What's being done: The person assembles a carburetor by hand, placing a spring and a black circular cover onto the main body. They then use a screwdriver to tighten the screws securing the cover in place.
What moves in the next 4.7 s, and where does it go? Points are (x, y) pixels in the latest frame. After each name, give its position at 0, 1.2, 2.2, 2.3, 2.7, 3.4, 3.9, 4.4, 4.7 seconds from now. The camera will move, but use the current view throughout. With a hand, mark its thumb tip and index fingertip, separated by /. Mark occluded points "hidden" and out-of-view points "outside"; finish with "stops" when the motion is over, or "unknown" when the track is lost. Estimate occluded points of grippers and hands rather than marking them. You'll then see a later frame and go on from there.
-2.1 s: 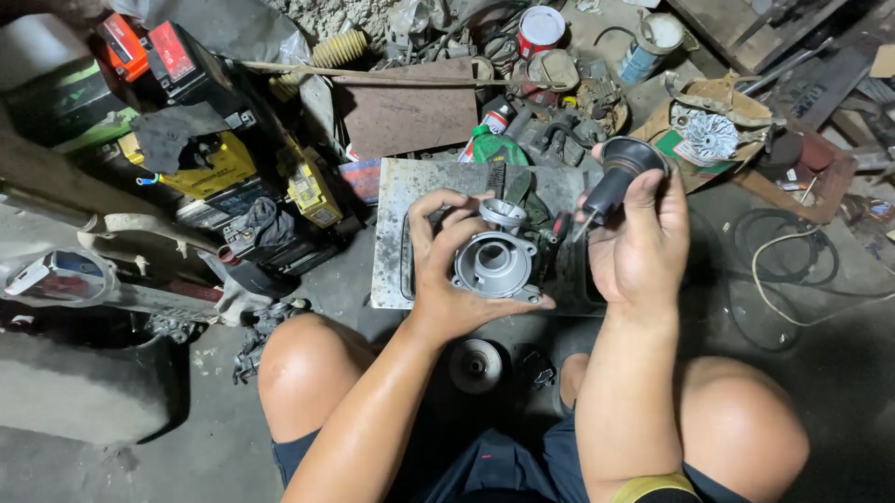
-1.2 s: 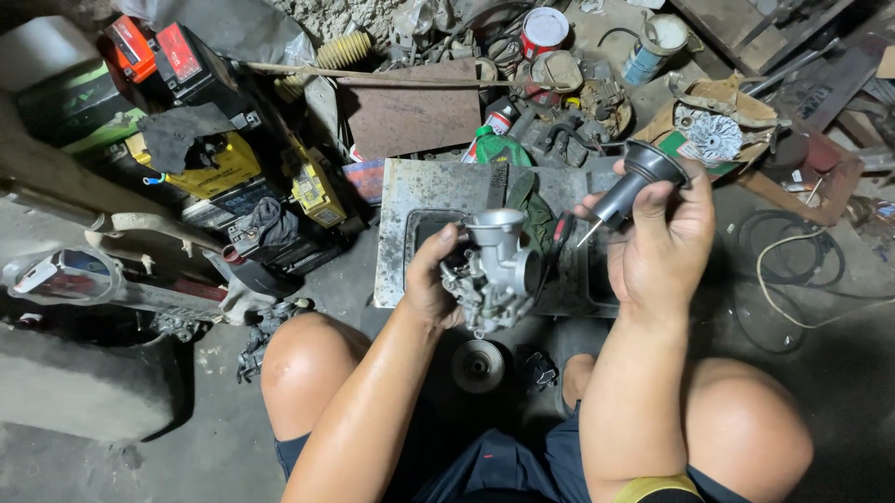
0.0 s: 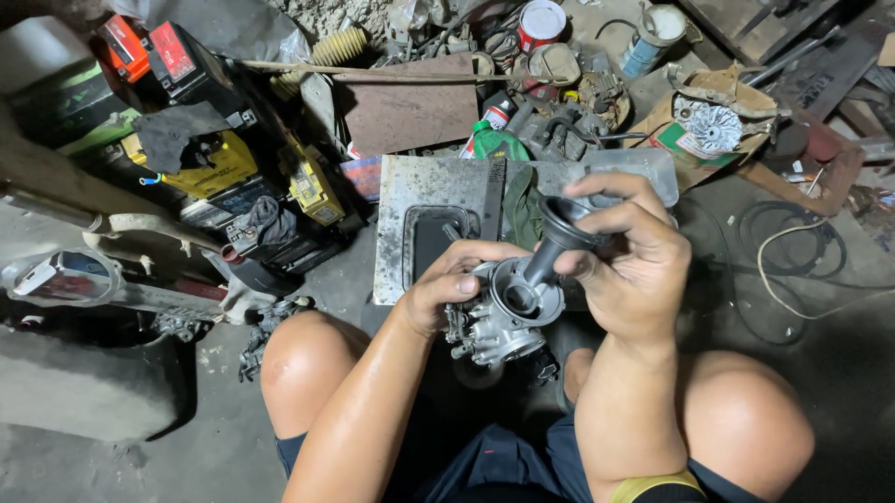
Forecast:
silver metal carburetor body: (506, 310) (501, 241) (487, 219) (490, 220) (520, 208) (526, 203) (530, 198) (527, 194) (535, 183)
black diaphragm slide with needle: (558, 243) (512, 192) (489, 175) (493, 175) (529, 161) (539, 158) (543, 152) (539, 149) (547, 135)
left hand: (478, 289)/(541, 264) (458, 172)/(519, 180) (446, 158)/(489, 154) (446, 154)/(488, 150) (475, 153)/(508, 159) (471, 155)/(528, 173) (487, 160)/(534, 187) (488, 160)/(541, 179) (491, 155)/(541, 170)
right hand: (563, 262)/(575, 237) (562, 222)/(533, 179) (515, 181)/(496, 155) (520, 182)/(499, 156) (564, 173)/(538, 157) (580, 170)/(555, 152) (582, 161)/(558, 148) (566, 156)/(551, 133) (575, 147)/(560, 118)

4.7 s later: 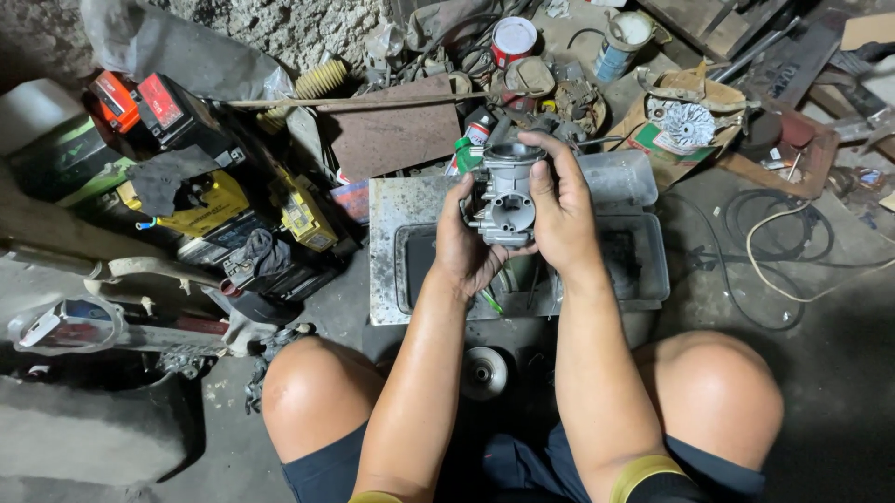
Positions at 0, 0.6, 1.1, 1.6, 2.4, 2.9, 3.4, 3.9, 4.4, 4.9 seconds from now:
silver metal carburetor body: (508, 197) (506, 183) (491, 200) (491, 218) (495, 224) (503, 227) (505, 227) (487, 220) stops
black diaphragm slide with needle: (513, 151) (511, 138) (495, 156) (494, 179) (504, 186) (515, 194) (518, 195) (492, 179) (484, 173) (488, 178)
left hand: (464, 174)/(514, 184) (467, 165)/(509, 166) (451, 183)/(493, 186) (451, 204)/(493, 199) (459, 206)/(490, 203) (472, 209)/(492, 198) (475, 212)/(489, 199) (449, 206)/(493, 204) (438, 202)/(483, 202) (447, 203)/(472, 195)
right hand: (539, 161)/(523, 135) (541, 145)/(525, 115) (528, 167)/(517, 140) (524, 181)/(504, 169) (530, 195)/(517, 179) (528, 200)/(525, 207) (529, 202)/(527, 204) (541, 193)/(538, 162) (513, 217)/(523, 166) (500, 232)/(519, 166)

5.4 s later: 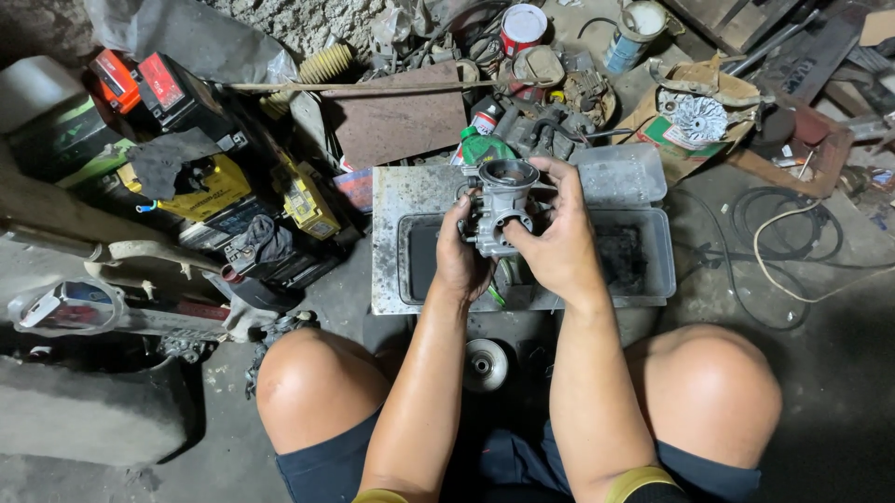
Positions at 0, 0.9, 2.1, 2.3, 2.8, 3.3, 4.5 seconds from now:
silver metal carburetor body: (501, 208) (502, 209) (500, 226) (500, 230) (490, 221) (489, 228) (497, 237)
black diaphragm slide with needle: (508, 172) (509, 172) (508, 211) (508, 221) (498, 222) (494, 236) (504, 246)
left hand: (466, 195)/(487, 190) (469, 197)/(490, 187) (464, 222)/(489, 194) (460, 228)/(490, 172) (415, 193)/(467, 159) (415, 199)/(473, 172) (439, 208)/(463, 201)
right hand: (513, 225)/(534, 159) (519, 221)/(531, 154) (547, 209)/(503, 169) (545, 225)/(504, 179) (523, 235)/(495, 185) (517, 246)/(492, 198) (520, 213)/(490, 202)

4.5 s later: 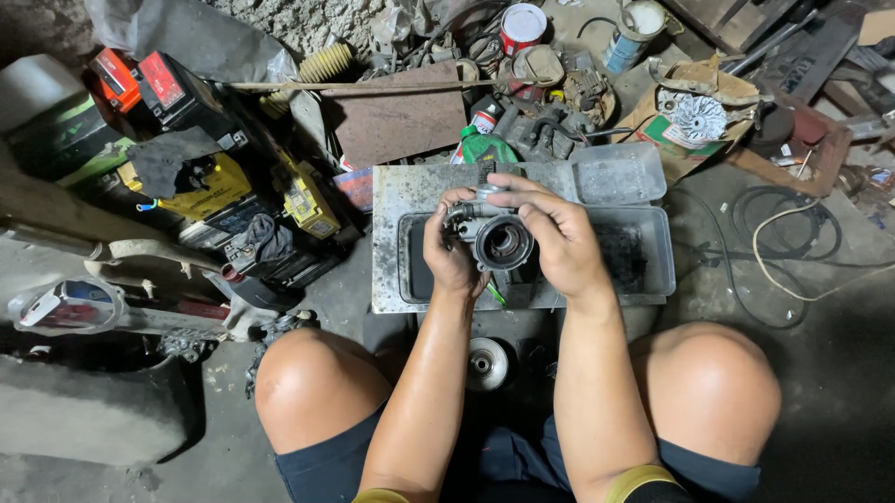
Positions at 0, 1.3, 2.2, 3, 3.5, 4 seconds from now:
silver metal carburetor body: (496, 235) (463, 199) (473, 212) (465, 210) (464, 206) (462, 203)
black diaphragm slide with needle: (503, 243) (465, 193) (475, 217) (468, 214) (467, 209) (465, 207)
left hand: (438, 206)/(463, 199) (433, 186)/(455, 180) (454, 196)/(458, 195) (448, 197)/(453, 195) (450, 195)/(454, 191) (448, 192)/(450, 188)
right hand: (519, 210)/(490, 199) (597, 270)/(608, 260) (587, 251)/(618, 246) (616, 251)/(629, 242) (608, 209)/(617, 205) (588, 188)/(589, 189)

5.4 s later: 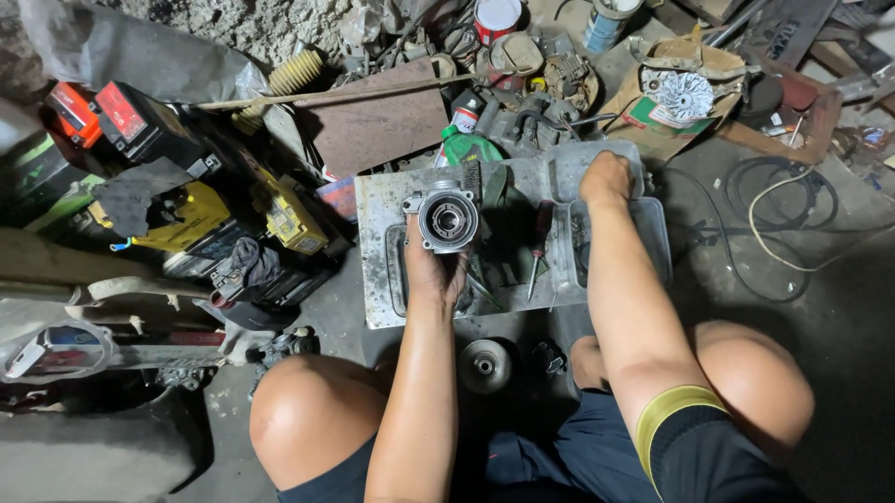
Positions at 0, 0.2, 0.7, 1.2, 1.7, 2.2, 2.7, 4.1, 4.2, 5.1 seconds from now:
metal coil spring: hidden hidden hidden hidden (540, 128) (495, 160) (461, 213) (468, 220) (467, 222) (467, 209)
right hand: (603, 174)/(601, 168) (605, 176)/(605, 169) (597, 183)/(604, 170) (603, 176)/(611, 165) (533, 140)/(534, 121) (495, 164)/(508, 112) (454, 220)/(459, 178) (466, 240)/(464, 221) (468, 236)/(464, 215) (467, 225)/(464, 205)

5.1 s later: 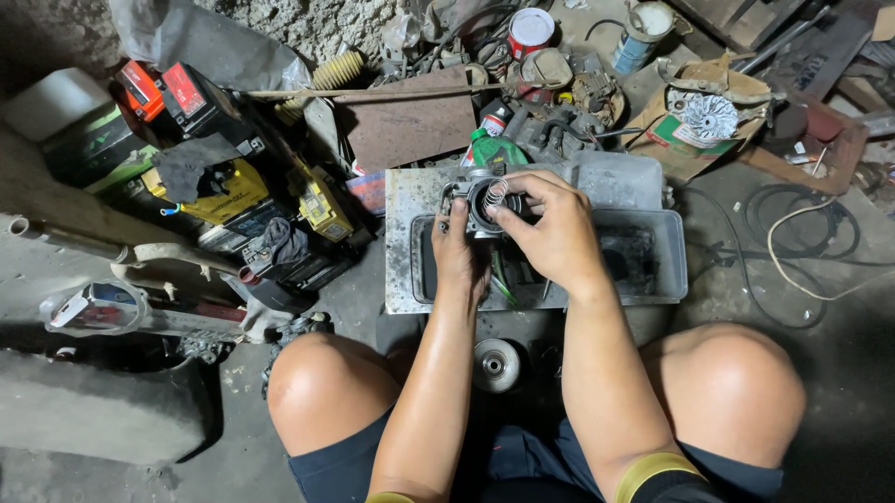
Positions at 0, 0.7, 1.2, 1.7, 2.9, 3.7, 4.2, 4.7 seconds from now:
metal coil spring: (498, 194) (494, 200) (492, 206) (494, 201) (482, 204) (482, 201) (479, 200) (499, 201)
black circular cover: hidden hidden hidden hidden hidden (611, 264) (612, 266) (571, 205)
left hand: (459, 205)/(453, 203) (487, 207)/(445, 184) (483, 207)/(450, 194) (482, 211)/(457, 195) (480, 204)/(451, 193) (484, 201)/(454, 190) (480, 200)/(449, 191) (495, 203)/(455, 193)
right hand: (496, 209)/(495, 190) (500, 217)/(500, 198) (501, 207)/(493, 190) (502, 203)/(499, 188) (508, 202)/(509, 177) (613, 261)/(615, 249) (600, 259)/(624, 245) (575, 232)/(581, 166)

